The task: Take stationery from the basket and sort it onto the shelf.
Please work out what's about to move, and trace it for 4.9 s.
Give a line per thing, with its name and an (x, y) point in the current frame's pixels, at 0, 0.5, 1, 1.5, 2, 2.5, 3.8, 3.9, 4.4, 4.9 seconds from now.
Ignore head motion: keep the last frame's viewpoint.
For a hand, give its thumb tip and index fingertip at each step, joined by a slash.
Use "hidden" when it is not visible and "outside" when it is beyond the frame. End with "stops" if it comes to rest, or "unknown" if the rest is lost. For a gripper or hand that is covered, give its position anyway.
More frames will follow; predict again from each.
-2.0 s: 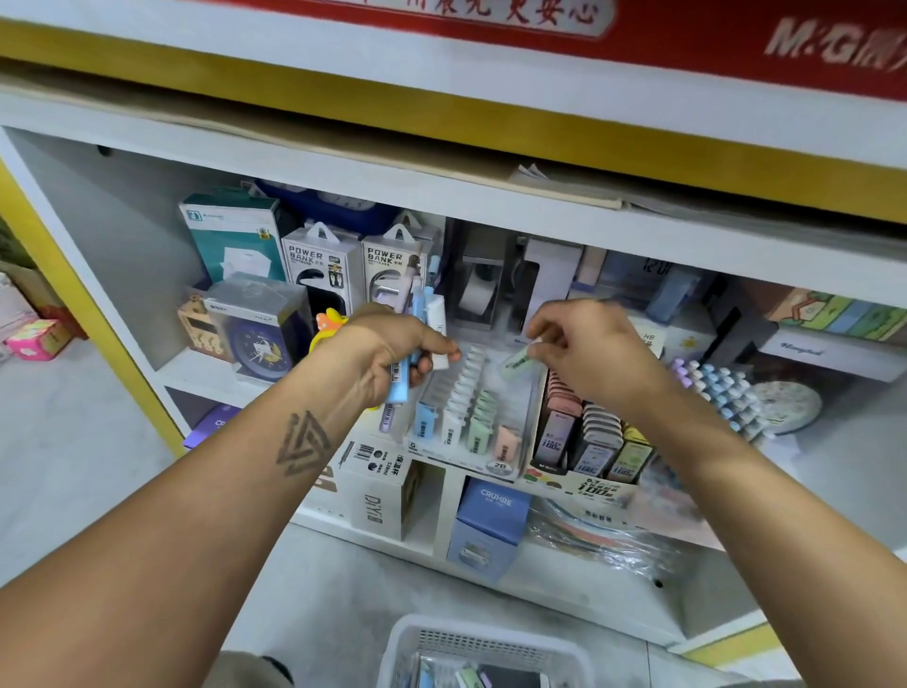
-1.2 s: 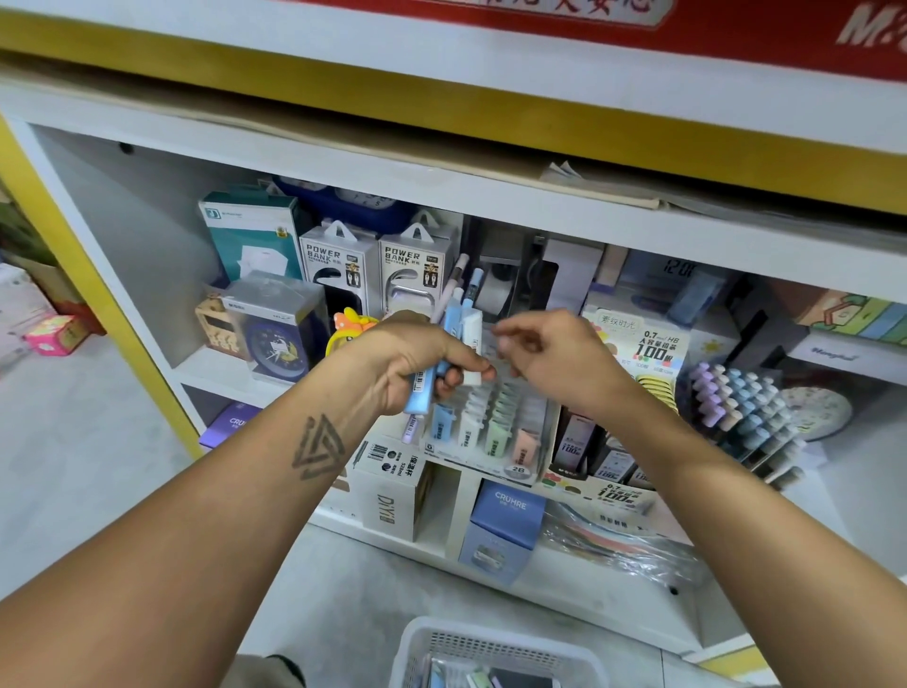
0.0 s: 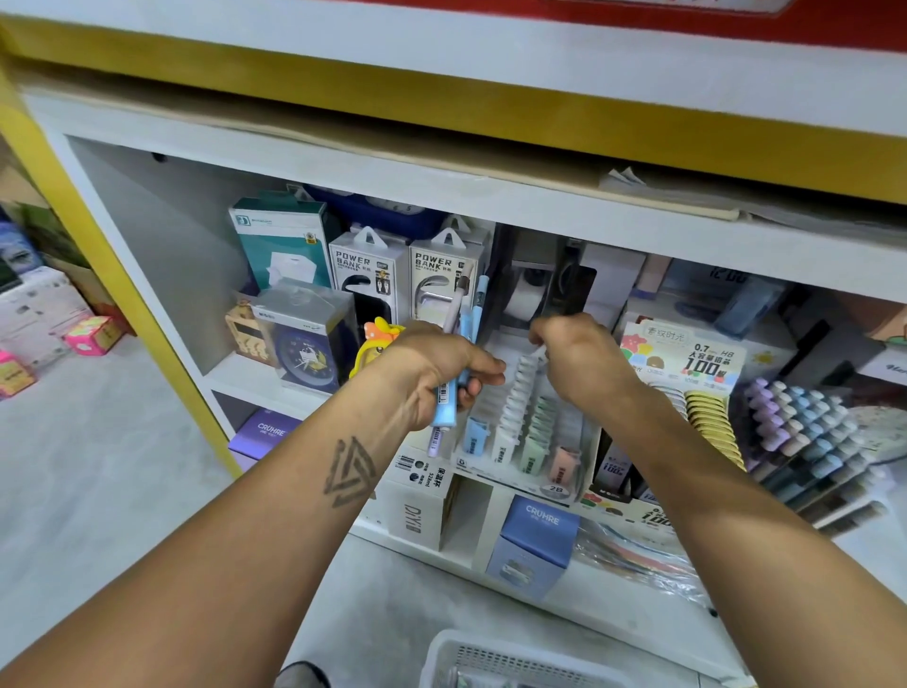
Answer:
blue mechanical pencil: (476, 312) (477, 315) (479, 317) (483, 321) (543, 357) (784, 408) hidden hidden hidden hidden
purple mechanical pencil: hidden hidden hidden hidden hidden (714, 377) (783, 471) (765, 462) (809, 481) (795, 489)
purple mechanical pencil: hidden hidden hidden hidden hidden hidden (839, 450) (819, 441) (779, 423) (792, 439)
pale pink mechanical pencil: (453, 309) (454, 312) (456, 314) (495, 317) (543, 321) (739, 376) (871, 422) (838, 419) (781, 414) (793, 423)
blue pencil lead case: hidden hidden hidden hidden hidden (664, 419) (737, 452) (716, 443) (692, 434) (699, 439)
blue pencil lead case: (446, 399) (447, 401) (447, 403) (448, 406) (476, 420) (613, 477) (694, 519) (676, 508) (659, 488) (664, 493)
left hand: (498, 374)/(489, 374) (501, 375)/(490, 377) (501, 376)/(492, 377) (504, 379)/(494, 380) (548, 403)/(537, 396) (720, 451)/(701, 449) (814, 485)/(806, 481) (782, 472)/(786, 473) (736, 457)/(729, 454) (745, 462)/(736, 455)
right hand: (573, 353)/(542, 337) (556, 351)/(540, 348) (562, 349)/(540, 349) (534, 355)/(514, 344) (557, 323)/(557, 321) (885, 350)/(888, 348) (799, 427)/(803, 449) (836, 412)/(828, 429) (836, 431)/(822, 430) (798, 457)/(809, 452)

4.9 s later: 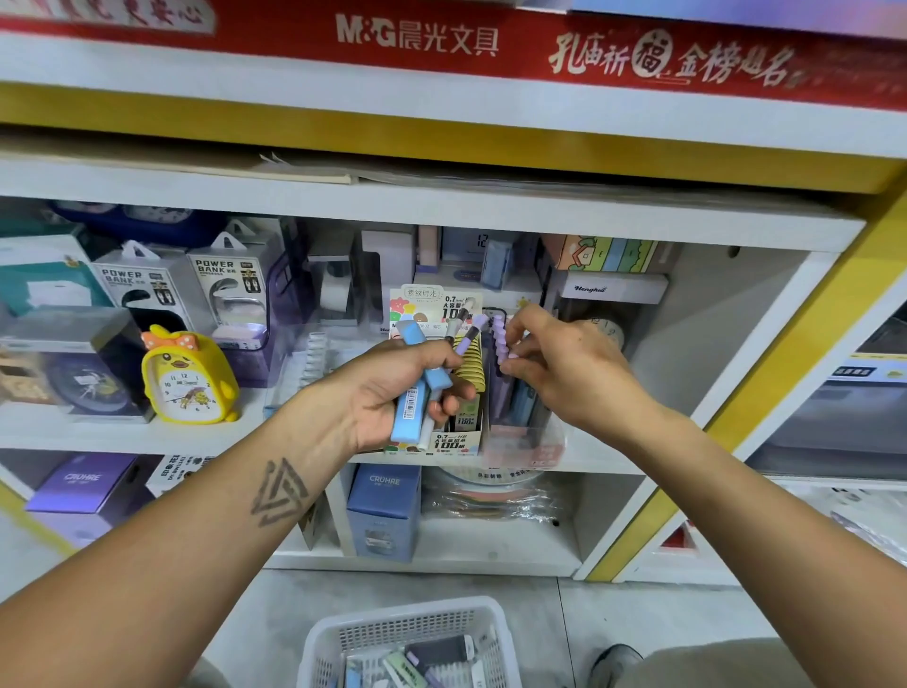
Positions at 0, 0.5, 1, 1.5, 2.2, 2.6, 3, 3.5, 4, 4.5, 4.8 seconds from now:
purple mechanical pencil: (466, 340) (478, 356) (506, 388) (501, 397) stops
pale pink mechanical pencil: (458, 328) (476, 321) (469, 332) (474, 330) (536, 356) (519, 381) (513, 396) stops
grey mechanical pencil: hidden hidden hidden hidden hidden hidden hidden (490, 356) (536, 362) (577, 375) (564, 395)
blue pencil lead case: (428, 362) (431, 360) (427, 361) (427, 360) (428, 363) (439, 363) (445, 362) (455, 372) (449, 378) (469, 385) (475, 384)
blue pencil lead case: (410, 410) (413, 414) (407, 411) (405, 410) (407, 414) (407, 421) (409, 422) (417, 426) (410, 427) (427, 420) (428, 421)
left hand: (462, 371)/(455, 367) (470, 366)/(474, 370) (463, 367)/(469, 372) (464, 363)/(477, 372) (472, 371)/(481, 374) (490, 377)/(471, 379) (485, 382)/(475, 381) (488, 398)/(505, 391) (488, 395)/(483, 391) (488, 375)/(497, 392) (492, 374)/(500, 392)
right hand: (502, 359)/(508, 353) (513, 319)/(506, 317) (505, 360)/(515, 347) (503, 379)/(504, 380) (546, 316)/(560, 303) (510, 362)/(532, 351) (510, 366)/(522, 366) (502, 329)/(502, 327) (586, 303)/(584, 296) (604, 315)/(604, 306) (576, 356)/(579, 349)

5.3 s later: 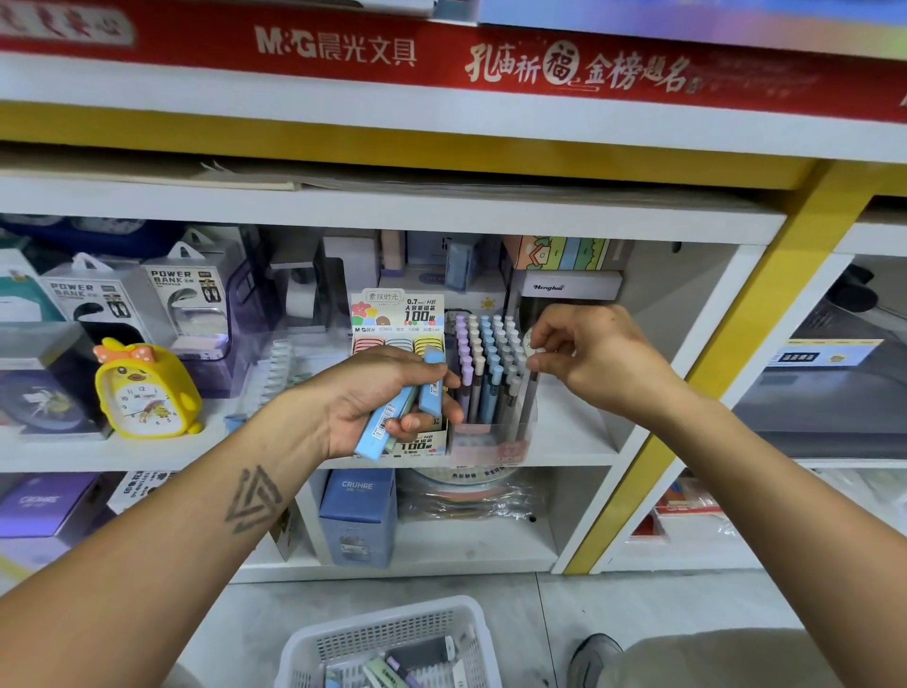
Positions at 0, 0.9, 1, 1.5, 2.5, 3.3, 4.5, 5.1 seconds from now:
blue pencil lead case: (432, 383) (434, 385) (434, 384) (441, 384) (380, 355) (246, 352) (204, 417) (204, 417)
blue pencil lead case: (384, 423) (385, 425) (385, 424) (386, 429) (272, 391) (185, 354) (149, 369) (207, 356)
green pencil lead case: hidden hidden hidden hidden hidden (160, 359) (109, 389) (117, 391)
left hand: (444, 374)/(453, 388) (447, 377)/(458, 391) (448, 377)/(458, 392) (456, 385)/(466, 397) (317, 342)/(308, 348) (174, 340)/(202, 323) (145, 354)/(154, 335) (142, 349)/(148, 337)
right hand: (528, 359)/(532, 349) (522, 367)/(527, 360) (522, 367)/(528, 361) (513, 372)/(519, 376) (407, 342)/(403, 328) (275, 343)/(262, 333) (178, 346)/(172, 335) (208, 352)/(210, 346)

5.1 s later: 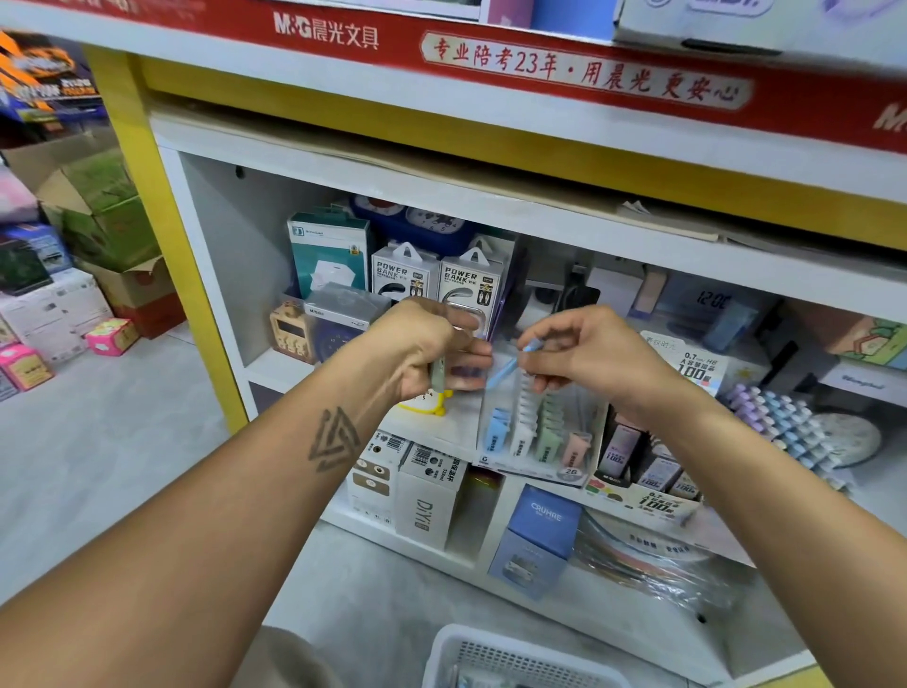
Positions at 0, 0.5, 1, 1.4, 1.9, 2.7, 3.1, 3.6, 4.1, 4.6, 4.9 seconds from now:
blue pencil lead case: (513, 363) (506, 403) (502, 405) (500, 410) (498, 413) hidden hidden hidden hidden hidden hidden
green pencil lead case: (438, 373) (443, 361) (448, 362) (448, 359) (488, 371) (565, 375) (558, 395) (558, 396) (560, 385) hidden hidden
left hand: (465, 343)/(472, 334) (453, 328)/(473, 336) (452, 338)/(467, 328) (451, 338)/(467, 326) (493, 343)/(508, 332) (506, 455)/(493, 413) (493, 447)/(496, 406) (487, 443)/(495, 402) (543, 548)/(546, 537) outside outside
right hand: (517, 360)/(518, 355) (511, 399)/(501, 387) (511, 392)/(505, 391) (502, 399)/(496, 397) (483, 358)/(490, 326) (583, 361)/(581, 353) (569, 380)/(566, 378) (587, 378)/(562, 370) (605, 530)/(577, 519) outside outside

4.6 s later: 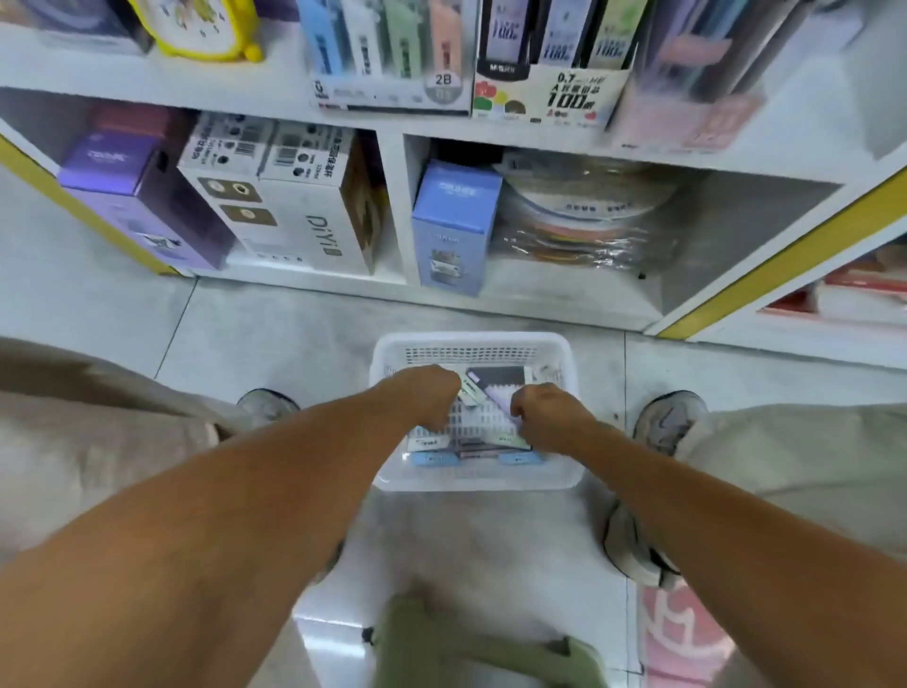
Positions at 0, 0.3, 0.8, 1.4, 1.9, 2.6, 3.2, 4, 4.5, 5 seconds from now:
bunch of pencils and lead cases: hidden hidden hidden (447, 413) (446, 411) (446, 408) (447, 408) (447, 379) (486, 172) outside
lavender and black lead refill box: (499, 376) (499, 376) (499, 376) (499, 376) (499, 376) (499, 376) (499, 376) (496, 382) (601, 209) outside
purple mechanical pencil: (493, 397) (493, 397) (493, 397) (493, 397) (493, 397) (493, 397) (475, 376) (507, 400) stops
left hand: (430, 420)/(437, 408) (430, 452)/(439, 434) (432, 456)/(440, 434) (462, 420)/(456, 431) (469, 418)/(460, 423) (469, 419)/(466, 412) (478, 418)/(471, 413) (470, 394)/(466, 392) (547, 187)/(543, 185) outside
right hand: (529, 428)/(517, 414) (523, 445)/(505, 431) (509, 443)/(504, 427) (504, 442)/(505, 431) (486, 441)/(490, 439) (526, 414)/(528, 404) (478, 419)/(469, 417) (517, 388)/(523, 391) (598, 157)/(594, 135) outside

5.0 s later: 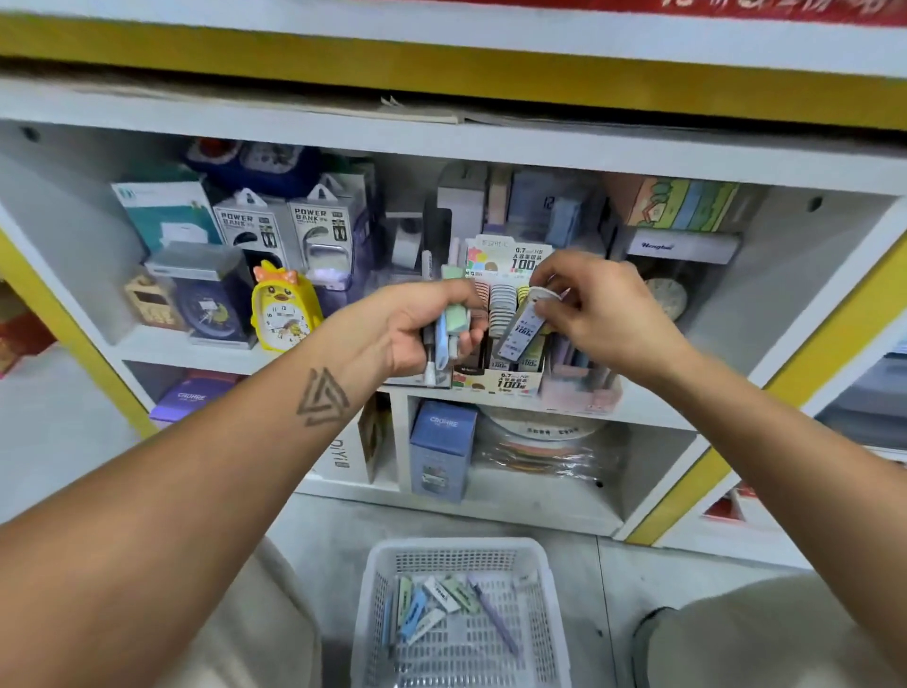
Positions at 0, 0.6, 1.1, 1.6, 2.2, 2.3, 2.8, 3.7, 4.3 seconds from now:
bunch of pencils and lead cases: (445, 318) (436, 318) (437, 306) (432, 307) (495, 305) (507, 305) (503, 298) (346, 278) (312, 296)
lavender and black lead refill box: (524, 326) (539, 326) (515, 285) (499, 289) hidden hidden hidden hidden hidden
white pencil lead case: hidden hidden hidden hidden (522, 317) (545, 311) (567, 294) (442, 299) (431, 277)
blue pencil lead case: hidden hidden hidden hidden hidden hidden hidden (368, 251) (339, 266)
left hand: (479, 315)/(486, 317) (471, 317)/(473, 319) (470, 303)/(473, 311) (464, 307)/(466, 312) (529, 318)/(542, 313) (543, 318)/(554, 316) (540, 305)/(537, 304) (369, 257)/(379, 254) (334, 270)/(351, 270)
right hand: (538, 302)/(533, 284) (547, 293)/(539, 276) (527, 263)/(520, 247) (528, 296)/(499, 291) (540, 294)/(540, 283) (561, 299)/(559, 281) (599, 274)/(595, 263) (466, 283)/(458, 272) (445, 256)/(430, 257)

